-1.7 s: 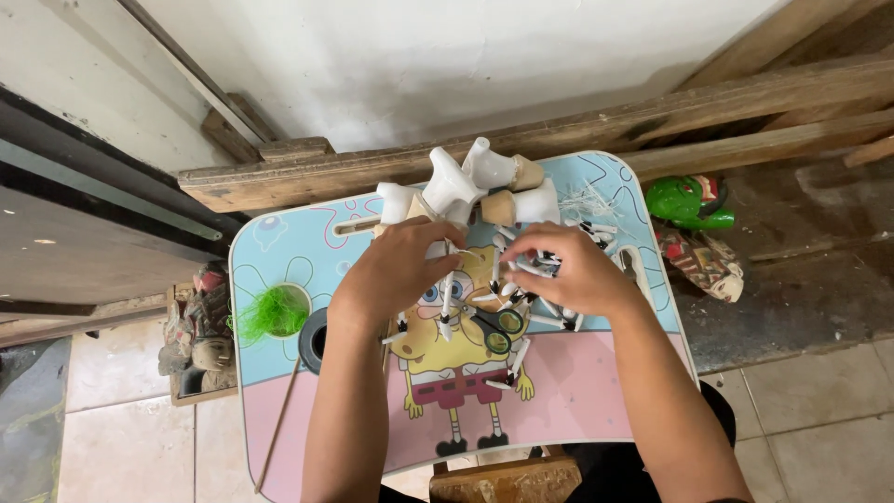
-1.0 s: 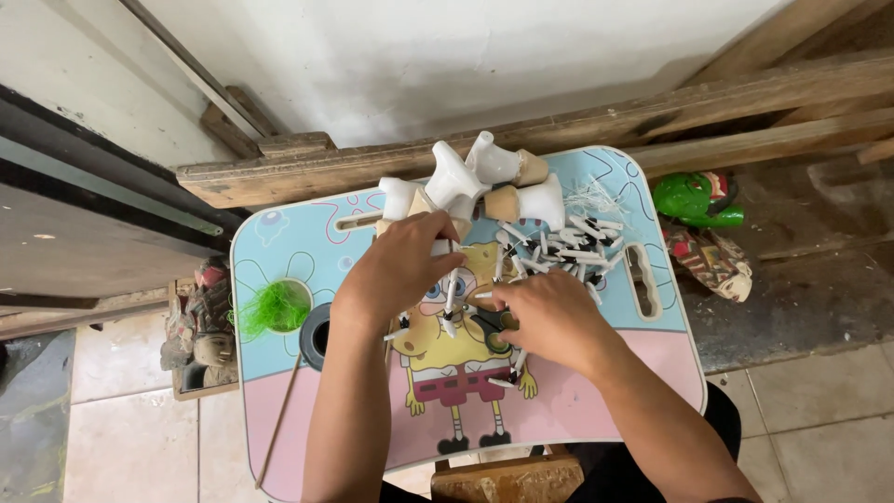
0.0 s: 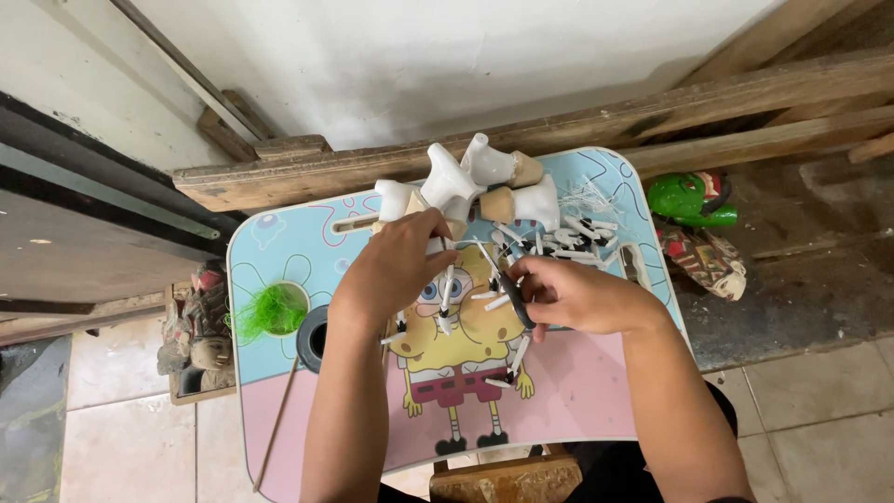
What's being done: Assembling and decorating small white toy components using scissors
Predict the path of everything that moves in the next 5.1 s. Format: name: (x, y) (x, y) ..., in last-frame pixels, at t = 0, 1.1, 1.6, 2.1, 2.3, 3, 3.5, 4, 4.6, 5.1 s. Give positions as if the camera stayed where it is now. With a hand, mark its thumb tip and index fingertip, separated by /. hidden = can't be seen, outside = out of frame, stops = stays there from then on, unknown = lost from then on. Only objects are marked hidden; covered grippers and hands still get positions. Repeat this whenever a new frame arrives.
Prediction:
black-handled scissors: (507, 285) (500, 267) (500, 272) (489, 267) stops
left hand: (450, 256)/(445, 242) (453, 251)/(444, 236) (451, 250)/(442, 235) (453, 250)/(441, 229) (451, 250)/(447, 219) (450, 249)/(450, 228) (450, 255)/(450, 236) stops
right hand: (526, 311)/(505, 295) (513, 296)/(485, 285) (512, 278)/(489, 296) (496, 280)/(479, 294) (494, 279)/(478, 293) (489, 276)/(484, 289) (489, 276)/(482, 290) (485, 276)/(487, 290) (487, 278)/(484, 291) (488, 280)/(478, 291)

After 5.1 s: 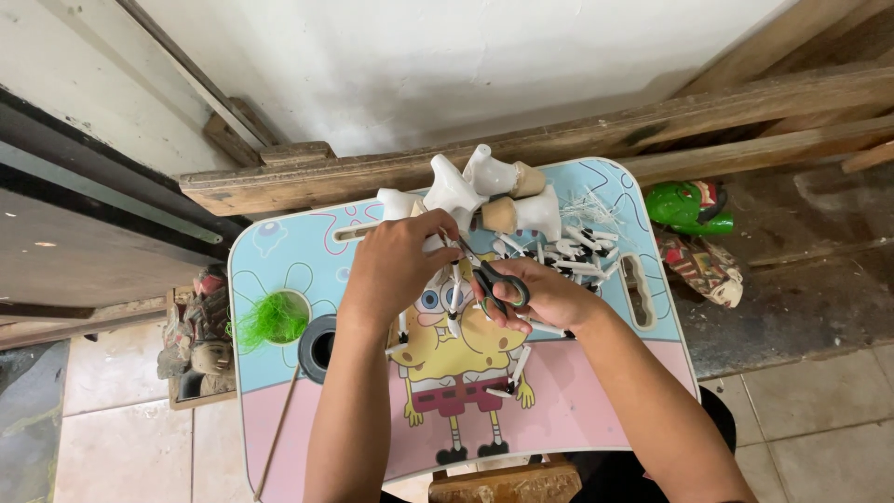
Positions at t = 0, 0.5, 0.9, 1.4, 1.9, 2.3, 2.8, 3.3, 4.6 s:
right hand: (489, 289)/(479, 299) (491, 291)/(481, 300) (502, 287)/(479, 305) (495, 289)/(476, 302) (490, 293)/(477, 300) (492, 293)/(479, 300) (493, 292)/(480, 300) (493, 292)/(482, 300) (503, 303)/(499, 301)

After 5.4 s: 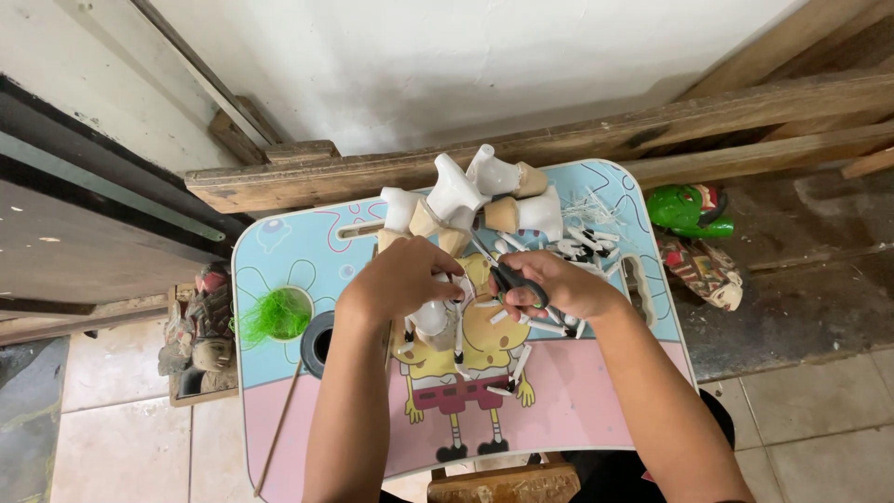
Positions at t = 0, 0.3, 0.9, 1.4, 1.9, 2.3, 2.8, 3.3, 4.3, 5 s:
black-handled scissors: (503, 272) (502, 273) (504, 282) (505, 298) (503, 299) (502, 298) (498, 296) stops
left hand: (457, 288)/(460, 273) (457, 286)/(464, 274) (460, 268)/(462, 265) (465, 253)/(465, 252) stops
right hand: (503, 298)/(495, 298) (501, 298)/(496, 297) (502, 309)/(497, 304) (500, 333)/(514, 311) (512, 325)/(517, 307) (512, 323)/(505, 299) (514, 316)/(497, 289) (505, 315)/(496, 294) stops

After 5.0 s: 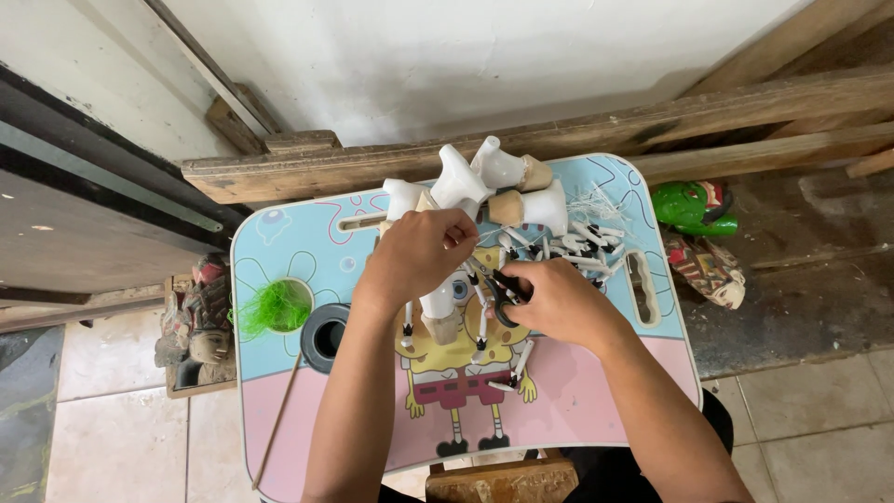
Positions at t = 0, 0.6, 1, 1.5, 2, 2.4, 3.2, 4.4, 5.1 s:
black-handled scissors: (500, 286) (499, 286) (500, 285) (499, 285) (500, 285) (500, 284) (498, 285) (499, 284) (488, 310)
left hand: (471, 242)/(470, 240) (470, 244)/(470, 239) (472, 244)/(472, 242) (471, 244)/(472, 241) (471, 243)/(471, 241) (470, 244)/(471, 243) (473, 247)/(473, 244) (475, 245)/(472, 245) (440, 208)/(447, 204)
right hand: (507, 306)/(495, 285) (507, 309)/(503, 295) (502, 311)/(503, 297) (503, 310)/(504, 299) (504, 307)/(506, 297) (503, 309)/(503, 297) (496, 307)/(502, 299) (497, 307)/(498, 294) (499, 331)/(504, 310)

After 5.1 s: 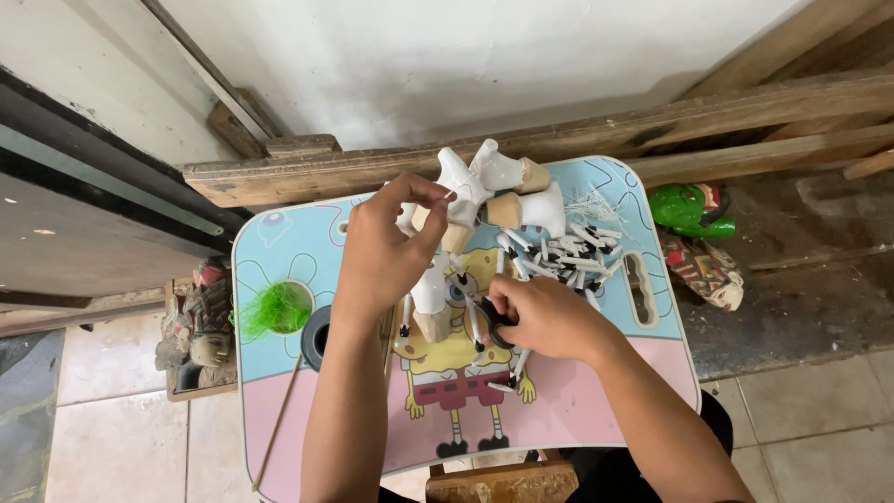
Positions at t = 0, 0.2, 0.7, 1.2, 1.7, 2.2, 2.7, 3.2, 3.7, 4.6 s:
black-handled scissors: (486, 312) (484, 332) (490, 330) (487, 336) stops
white string offcuts: (451, 196) (450, 191) (450, 188) (447, 196) (449, 199) (474, 214) (512, 245) (515, 243) (524, 248) hidden
left hand: (439, 210)/(445, 207) (436, 204)/(442, 199) (432, 204)/(439, 201) (431, 209)/(438, 210) (436, 221)/(446, 222) (454, 237)/(465, 235) (487, 259)/(491, 251) (489, 251)/(484, 250) (498, 269)/(494, 265) (394, 222)/(387, 200)
right hand: (498, 332)/(503, 311) (493, 354)/(506, 335) (504, 345)/(516, 339) (508, 345)/(513, 343) (486, 334)/(484, 335) (491, 266)/(483, 258) (533, 243)/(524, 236) (533, 249)/(529, 240) (535, 246)/(535, 228) (580, 198)/(616, 156)

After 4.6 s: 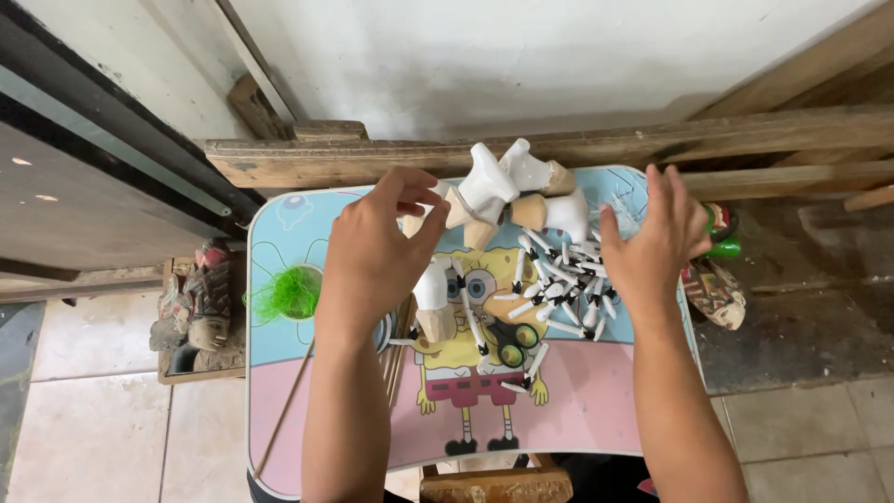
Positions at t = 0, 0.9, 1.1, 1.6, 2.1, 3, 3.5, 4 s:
white puppet torso with dangling arms: (433, 298) (428, 300) (433, 306) (453, 280) (532, 233) (553, 209) (540, 217) (535, 224)
left hand: (440, 210)/(433, 188) (425, 212)/(416, 184) (428, 213)/(419, 184) (437, 216)/(428, 188) (487, 259)/(482, 206) (498, 233)/(488, 203) (476, 217)/(478, 214) (463, 222)/(464, 222)
right hand: (609, 208)/(649, 169) (434, 327)/(434, 259) (428, 342)/(435, 272) (456, 317)/(452, 251) (506, 272)/(536, 199) (509, 246)/(550, 172) (503, 250)/(538, 180) (503, 252)/(531, 186)

